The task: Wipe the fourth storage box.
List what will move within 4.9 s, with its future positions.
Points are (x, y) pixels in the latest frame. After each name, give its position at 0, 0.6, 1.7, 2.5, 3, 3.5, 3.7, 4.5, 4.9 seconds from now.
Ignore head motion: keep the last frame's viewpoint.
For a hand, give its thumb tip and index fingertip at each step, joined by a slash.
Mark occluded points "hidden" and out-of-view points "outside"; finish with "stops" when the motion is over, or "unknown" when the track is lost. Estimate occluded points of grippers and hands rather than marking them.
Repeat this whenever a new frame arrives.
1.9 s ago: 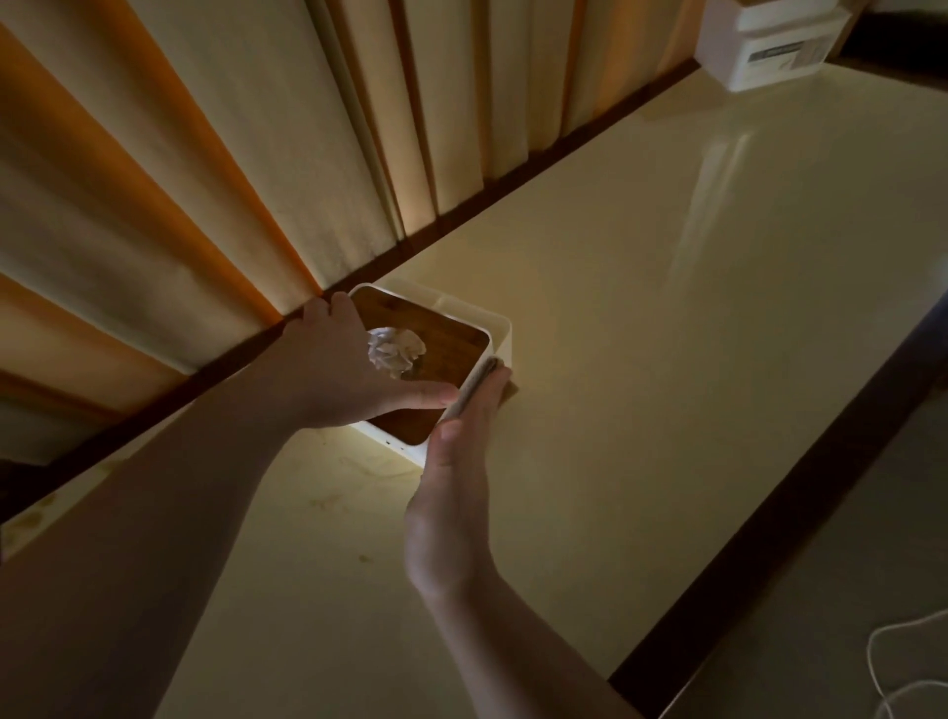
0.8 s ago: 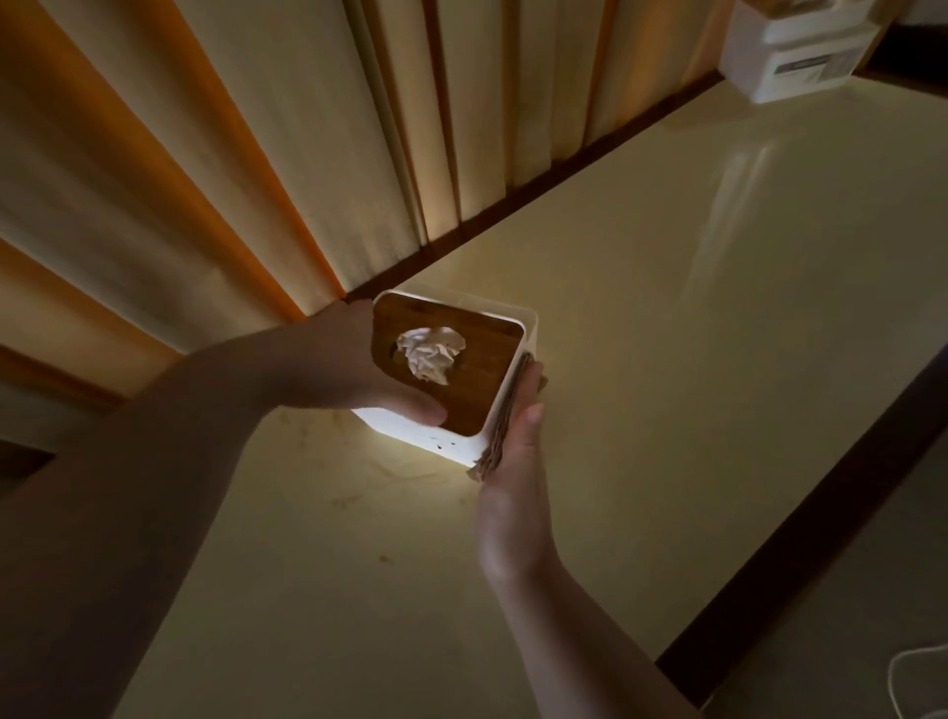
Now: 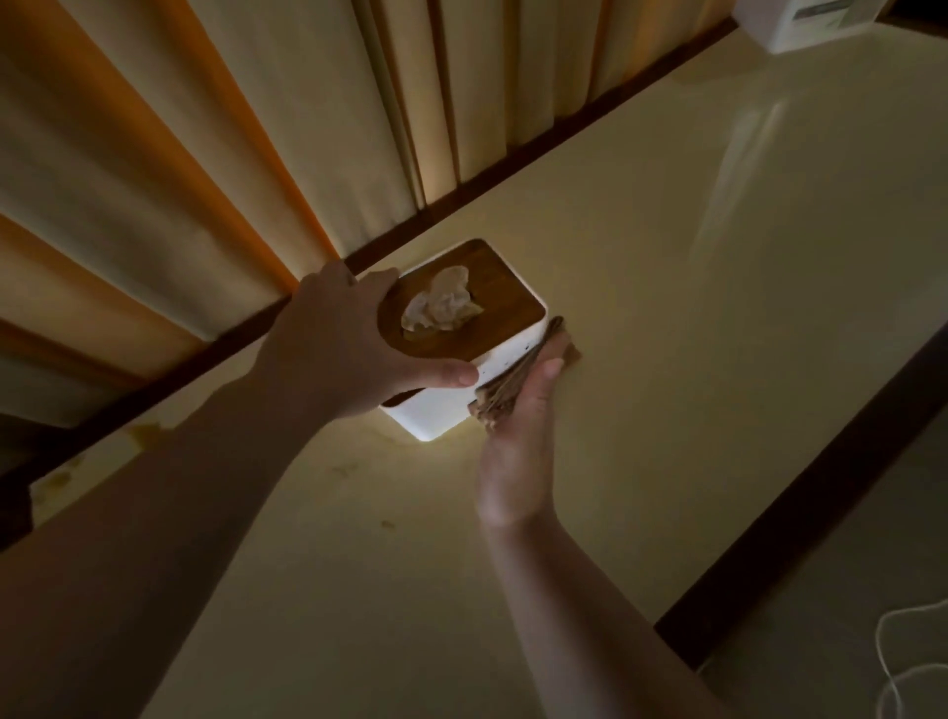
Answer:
brown cleaning cloth: (518, 374) (553, 326) (546, 324) (532, 302) (551, 245) (539, 347) (544, 412) (620, 516) (647, 478)
left hand: (477, 375)/(398, 271) (464, 368)/(404, 281) (447, 379)/(401, 262) (445, 375)/(402, 264) (436, 375)/(405, 266) (434, 376)/(352, 287) (420, 430)/(362, 373) (587, 490)/(586, 508) (585, 458)/(570, 450)
right hand: (534, 344)/(542, 317) (518, 335)/(554, 301) (516, 328)/(534, 300) (504, 325)/(525, 275) (519, 291)/(514, 250) (560, 318)/(542, 281) (561, 400)/(543, 403) (628, 455)/(617, 450) (648, 406)/(656, 401)

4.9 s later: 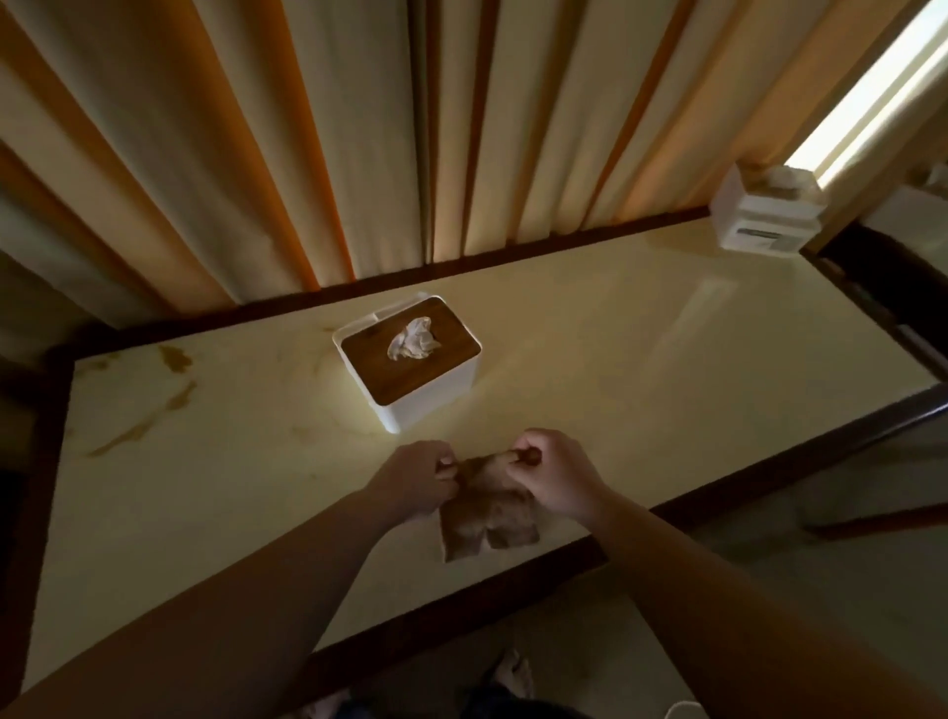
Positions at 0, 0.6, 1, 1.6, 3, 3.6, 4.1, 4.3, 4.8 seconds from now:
white tissue box with wooden lid: (409, 362) (409, 362) (409, 362) (409, 362) (409, 362) (409, 362) (413, 359) (418, 361) (457, 377)
brown cleaning cloth: (489, 507) (487, 522) (487, 523) (394, 444) (372, 390) (314, 518) stops
left hand: (455, 480)/(450, 472) (471, 545)/(465, 536) (484, 542)/(458, 519) (386, 451)/(370, 424) (376, 385)/(380, 367) (319, 516)/(316, 479) (366, 387)/(337, 303) (356, 353)/(351, 312) (410, 396)/(413, 404)
right hand: (509, 463)/(516, 461) (523, 525)/(517, 514) (508, 508)/(497, 487) (431, 456)/(443, 453) (416, 406)/(422, 382) (417, 412)/(424, 381) (370, 421)/(461, 375) (366, 418)/(449, 372) (513, 362)/(511, 351)

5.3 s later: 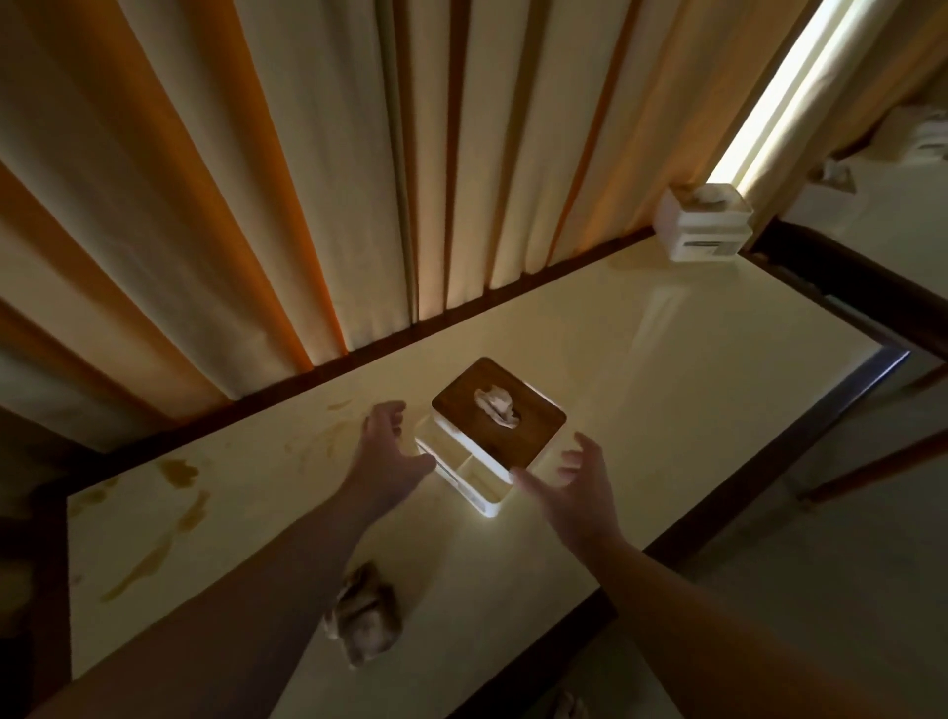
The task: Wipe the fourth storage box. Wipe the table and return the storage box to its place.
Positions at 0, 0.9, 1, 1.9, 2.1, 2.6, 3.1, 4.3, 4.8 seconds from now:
white tissue box with wooden lid: (490, 434) (504, 437) (506, 441) (505, 439) (505, 439) (505, 439) (505, 439) (510, 440) (501, 452)
brown cleaning cloth: (364, 614) (364, 614) (364, 614) (367, 615) (367, 615) (375, 607) (415, 595) (571, 530) (583, 458)
left hand: (437, 458)/(405, 407) (461, 428)/(452, 424) (459, 426)/(452, 427) (351, 615)/(346, 591) (358, 624)/(336, 622) (362, 585)/(368, 579) (373, 582)/(382, 578) (488, 452)/(498, 387) (509, 509)/(521, 384)
right hand: (508, 475)/(572, 438) (544, 399)/(543, 424) (549, 395)/(541, 430) (432, 573)/(437, 573) (358, 626)/(383, 591) (388, 614)/(398, 611) (441, 585)/(442, 586) (588, 549)/(598, 490) (593, 474)/(622, 435)

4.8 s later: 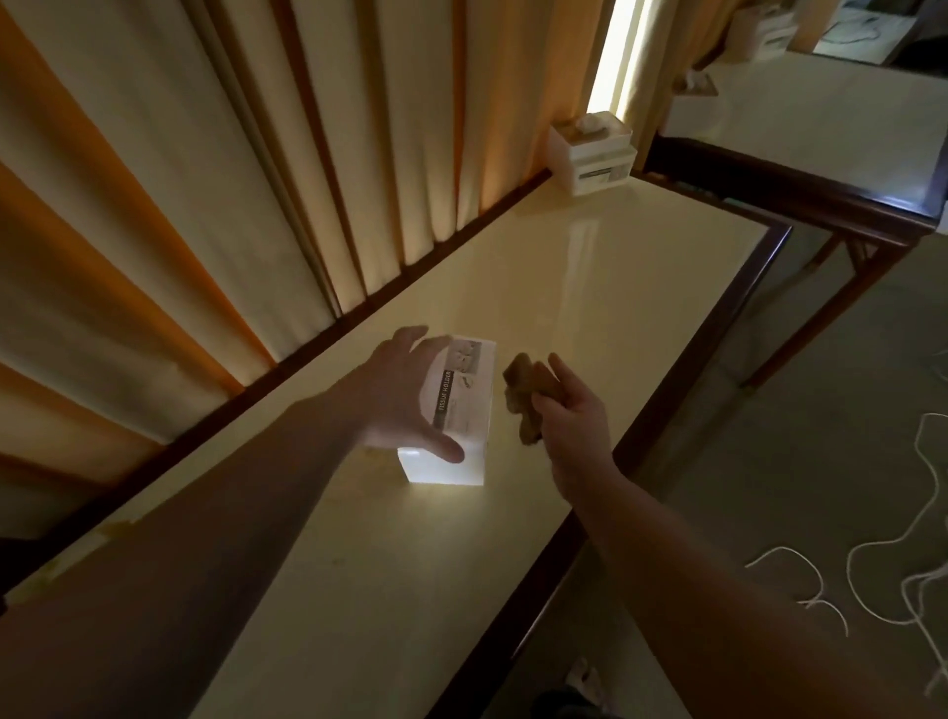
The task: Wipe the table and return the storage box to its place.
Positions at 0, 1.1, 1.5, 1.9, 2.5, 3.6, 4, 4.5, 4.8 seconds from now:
brown cleaning cloth: (526, 394) (509, 395) (511, 392) (506, 414) (502, 401) (493, 428) (493, 458) (503, 430) (538, 387)
right hand: (537, 405)/(555, 362) (534, 379)/(478, 384) (544, 379)/(492, 360) (532, 402)/(485, 391) (512, 375)/(465, 374) (520, 408)/(477, 388) (517, 429)/(483, 409) (514, 441)/(513, 401) (533, 398)/(526, 366)

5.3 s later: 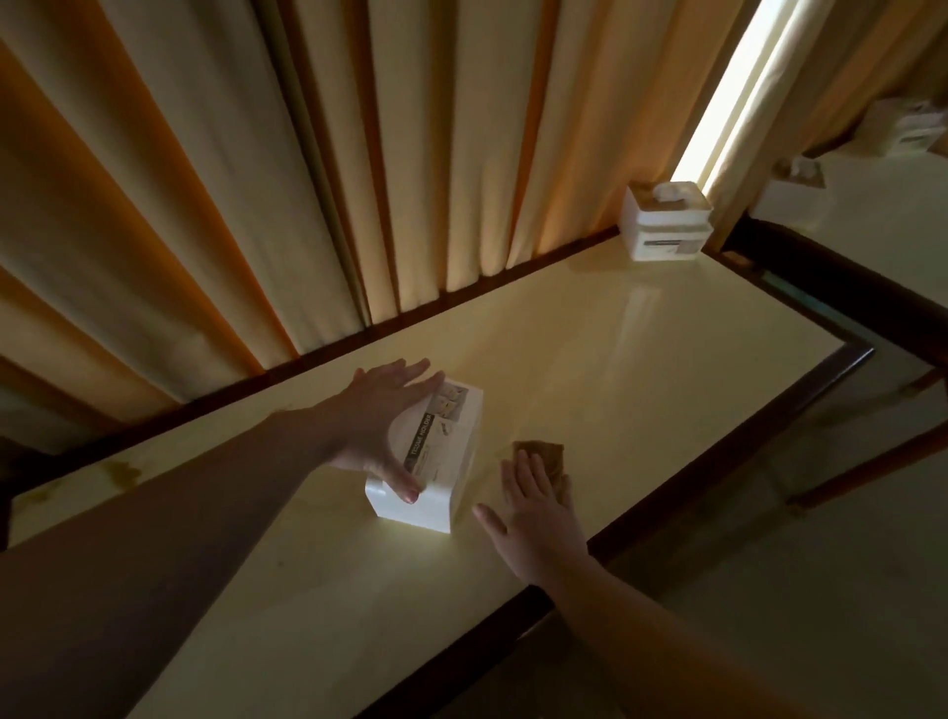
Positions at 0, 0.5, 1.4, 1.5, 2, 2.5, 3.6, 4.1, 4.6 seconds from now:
white tissue box with wooden lid: (428, 454) (421, 455) (428, 393) (435, 389) (451, 387) stops
brown cleaning cloth: (541, 467) (532, 494) (532, 494) (532, 494) (532, 494) (486, 492) (231, 546) (221, 478) (199, 450)
left hand: (421, 496)/(440, 361) (420, 488)/(329, 448) (418, 449)/(384, 409) (416, 451)/(382, 405) (406, 466)/(372, 415) (258, 584)/(246, 548) (198, 644)/(150, 581) (201, 640)/(147, 576) (204, 644)/(152, 582)
right hand: (478, 502)/(508, 454) (436, 406)/(452, 366) (445, 413)/(474, 388) (452, 415)/(482, 392) (447, 460)/(469, 425) (450, 510)/(485, 472) (210, 590)/(244, 523) (188, 516)/(224, 467) (164, 483)/(199, 435)

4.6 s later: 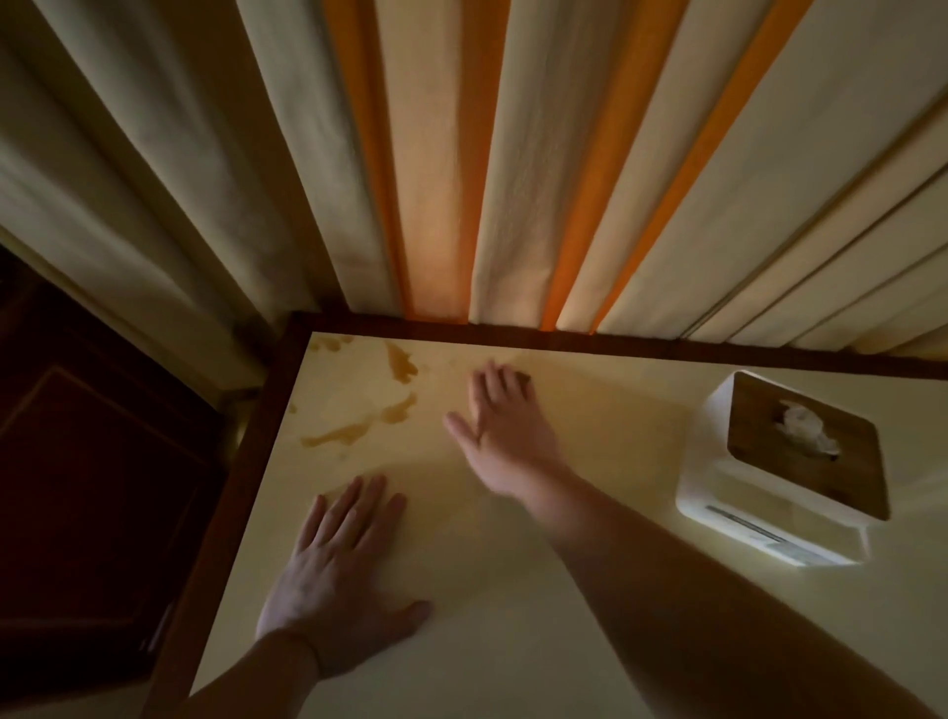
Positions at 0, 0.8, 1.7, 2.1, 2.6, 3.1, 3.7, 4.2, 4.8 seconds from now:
brown cleaning cloth: (505, 397) (555, 488) (437, 398) (485, 409) (392, 407) (285, 361) (262, 371) (300, 375) (262, 450)
left hand: (432, 609)/(399, 498) (421, 614)/(388, 510) (318, 531)/(255, 455) (314, 532)/(224, 446) (309, 529)/(216, 442) (306, 529)/(214, 440) (306, 528)/(214, 439) (302, 535)/(221, 444) (245, 542)/(222, 468)
right hand: (450, 407)/(482, 368) (488, 511)/(521, 457) (394, 407)/(428, 366) (437, 426)/(480, 398) (352, 436)/(397, 398) (255, 391)/(290, 352) (231, 396)/(260, 360) (276, 399)/(307, 357) (240, 480)/(264, 423)

